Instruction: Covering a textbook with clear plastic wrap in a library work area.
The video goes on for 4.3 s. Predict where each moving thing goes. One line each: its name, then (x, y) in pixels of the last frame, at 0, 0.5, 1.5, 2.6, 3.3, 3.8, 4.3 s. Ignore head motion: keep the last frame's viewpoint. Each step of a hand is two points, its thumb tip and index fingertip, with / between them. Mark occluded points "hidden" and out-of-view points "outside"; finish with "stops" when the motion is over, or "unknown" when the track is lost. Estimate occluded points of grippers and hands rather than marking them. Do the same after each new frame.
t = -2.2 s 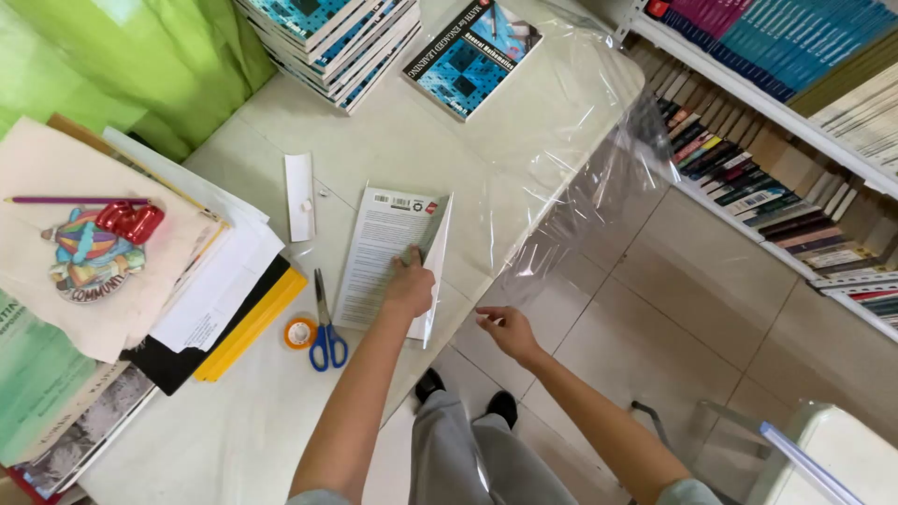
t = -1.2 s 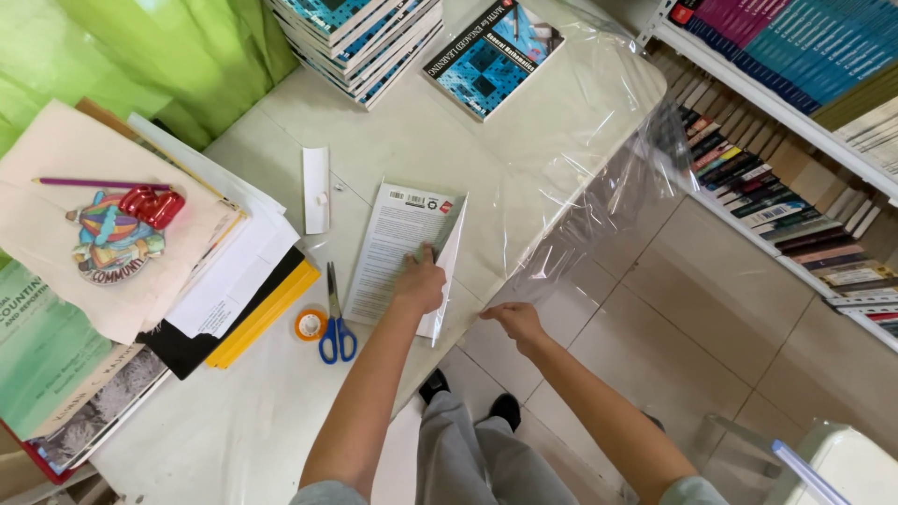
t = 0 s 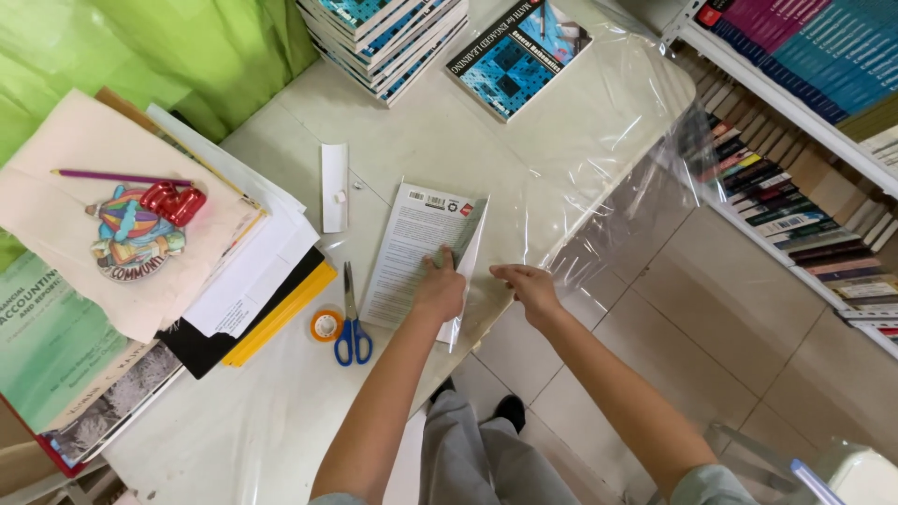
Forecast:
right hand: (498, 273)/(494, 275) (488, 272)/(487, 265) (476, 270)/(475, 264) stops

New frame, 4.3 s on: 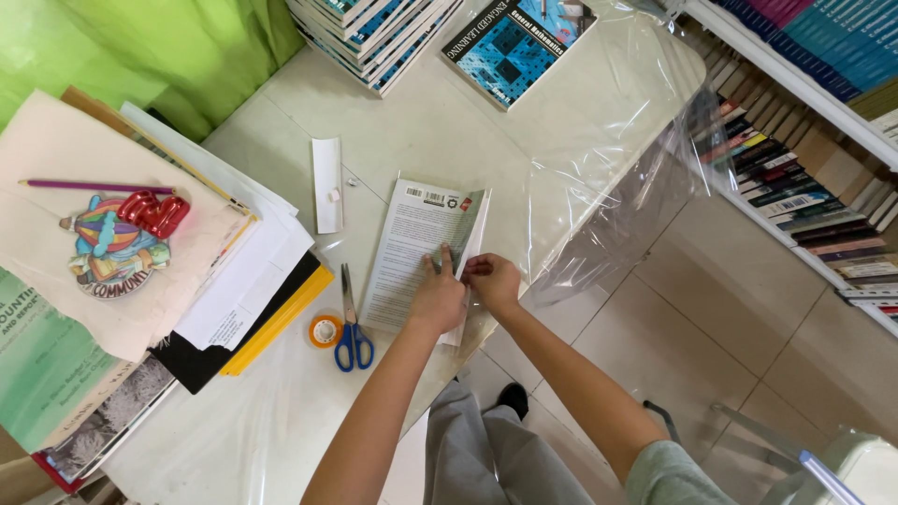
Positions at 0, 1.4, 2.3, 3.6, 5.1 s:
right hand: (468, 274)/(469, 265) (463, 276)/(468, 262) (476, 268)/(470, 254) (471, 256)/(471, 251) (471, 254)/(470, 245)

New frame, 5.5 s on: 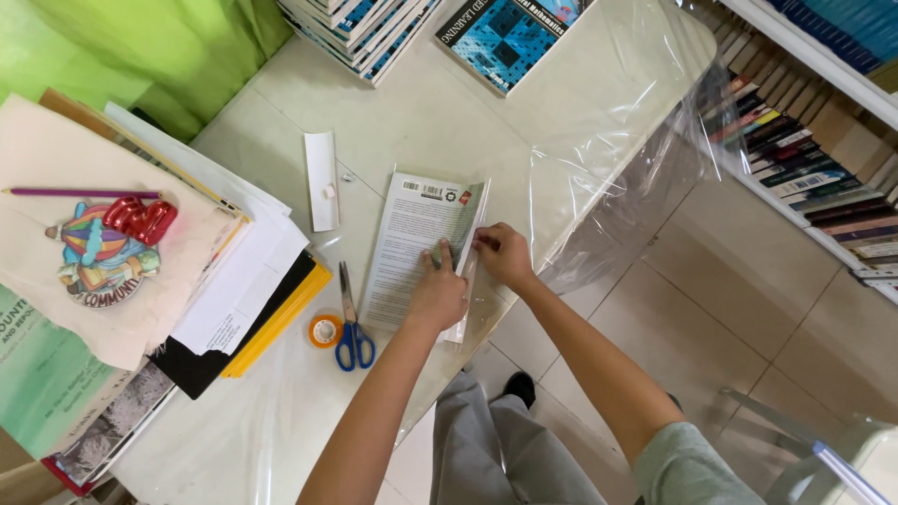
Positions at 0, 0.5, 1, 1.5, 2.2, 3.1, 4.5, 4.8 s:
left hand: (462, 300)/(461, 289) (461, 302)/(459, 292) (460, 299)/(458, 292) (460, 301)/(465, 286) (458, 302)/(461, 292) (463, 304)/(478, 288) (400, 256)/(376, 233) (405, 248)/(398, 239)
right hand: (478, 244)/(477, 234) (478, 242)/(474, 233) (475, 242)/(475, 230) (479, 238)/(485, 230) (473, 240)/(484, 237) (471, 285)/(481, 251) (475, 245)/(481, 244) (484, 245)/(485, 243)

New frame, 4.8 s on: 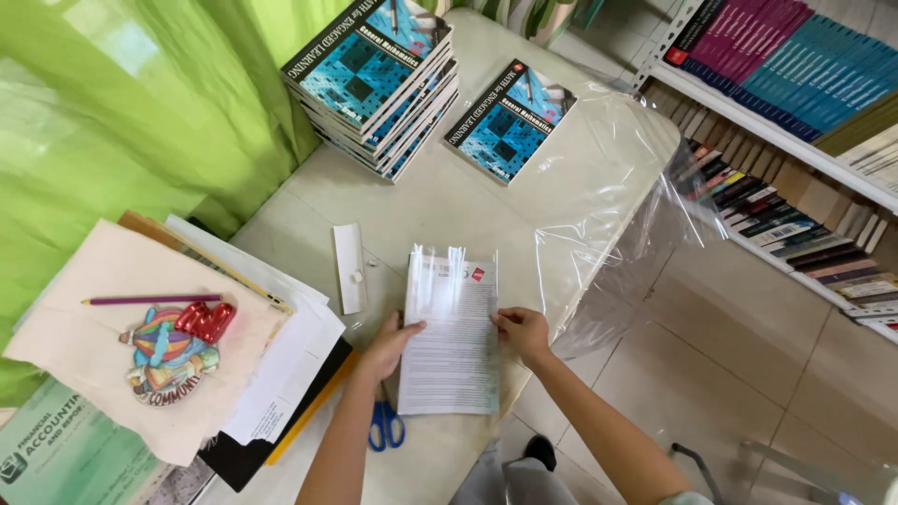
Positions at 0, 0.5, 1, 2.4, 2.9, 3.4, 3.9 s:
plastic-covered math textbook: (450, 334) (459, 321) (518, 290) (495, 244) (526, 226) (513, 299) (383, 318)
left hand: (424, 324)/(416, 314) (441, 325)/(442, 307) (483, 347)/(525, 320) (497, 296)/(477, 263) (558, 289)/(520, 242) (467, 293)/(505, 281) (396, 341)/(409, 344)
right hand: (495, 315)/(497, 313) (501, 291)/(492, 294) (559, 230)/(530, 217) (555, 205)/(532, 195) (520, 269)/(518, 236) (525, 297)/(511, 285) (483, 345)/(473, 351)

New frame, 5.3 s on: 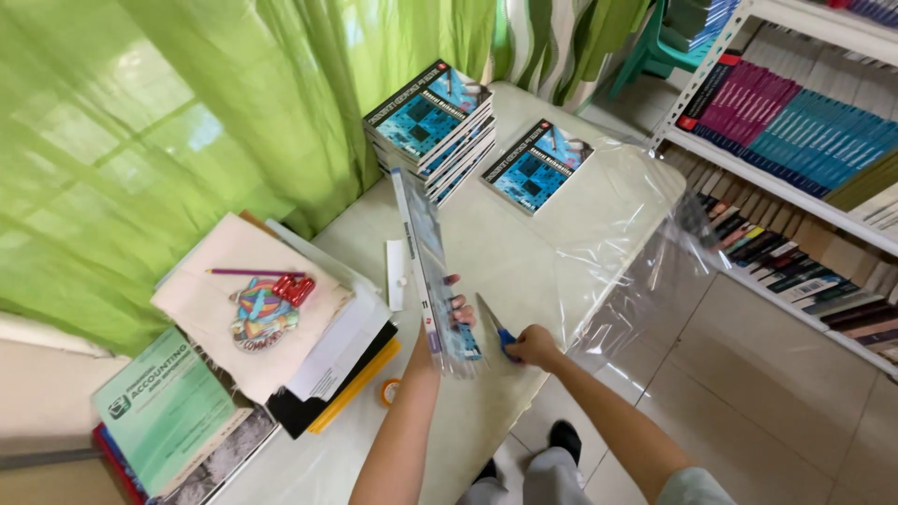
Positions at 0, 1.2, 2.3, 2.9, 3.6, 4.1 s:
plastic-covered math textbook: (432, 269) (527, 237) (439, 176) stops
blue-handled scissors: (501, 331) (584, 195) (610, 214) (616, 215) (607, 216) (603, 213)
left hand: (438, 289)/(456, 278) (505, 263)/(487, 241) (433, 216)/(415, 196) (434, 215)/(420, 198) (434, 210)/(416, 191) (434, 211)/(415, 191)
right hand: (509, 351)/(520, 351) (557, 210)/(556, 208) (616, 243)/(639, 266) (619, 239)/(640, 266) (604, 238)/(632, 263) (600, 237)/(630, 260)

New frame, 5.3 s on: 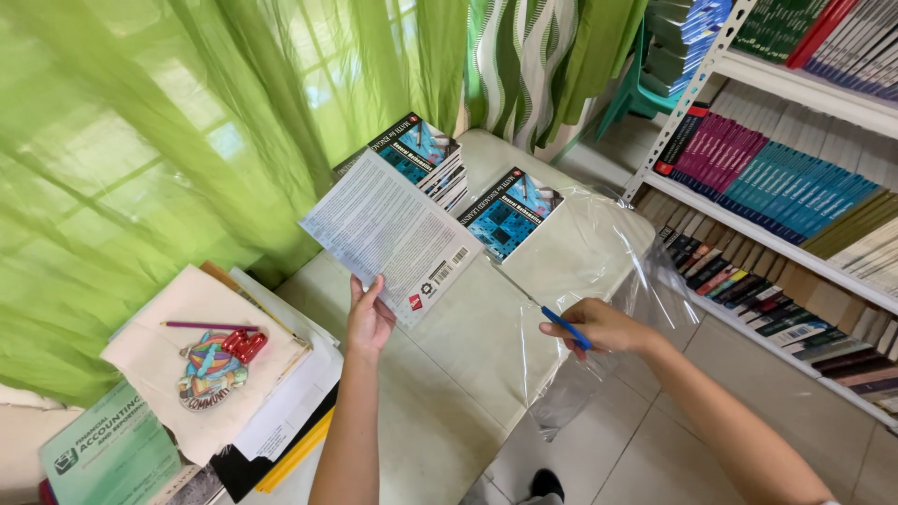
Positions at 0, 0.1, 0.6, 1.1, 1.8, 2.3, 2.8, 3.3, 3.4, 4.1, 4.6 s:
plastic-covered math textbook: (391, 238) (394, 239) (397, 241) (396, 242) (396, 256) (385, 280) (387, 283) (386, 279) (386, 278) (371, 272) (377, 324)
blue-handled scissors: (542, 309) (541, 307) (538, 304) (539, 303) (518, 297) (498, 303) (492, 287) (492, 280) (492, 279) (493, 281) (490, 309)
left hand: (379, 278)/(364, 257) (382, 279)/(366, 257) (383, 281)/(369, 259) (382, 281)/(368, 259) (410, 301)/(409, 282) (425, 321)/(429, 299) (428, 322)/(431, 299) (427, 318)/(431, 296) (427, 319)/(431, 294) (412, 313)/(419, 292) (373, 301)/(370, 302)
right hand: (544, 329)/(577, 352) (542, 324)/(571, 347) (540, 321)/(568, 343) (540, 326)/(569, 344) (508, 319)/(530, 339) (483, 324)/(506, 340) (479, 308)/(501, 327) (478, 301)/(502, 322) (477, 301)/(501, 322) (485, 307)/(497, 328) (483, 335)/(496, 352)

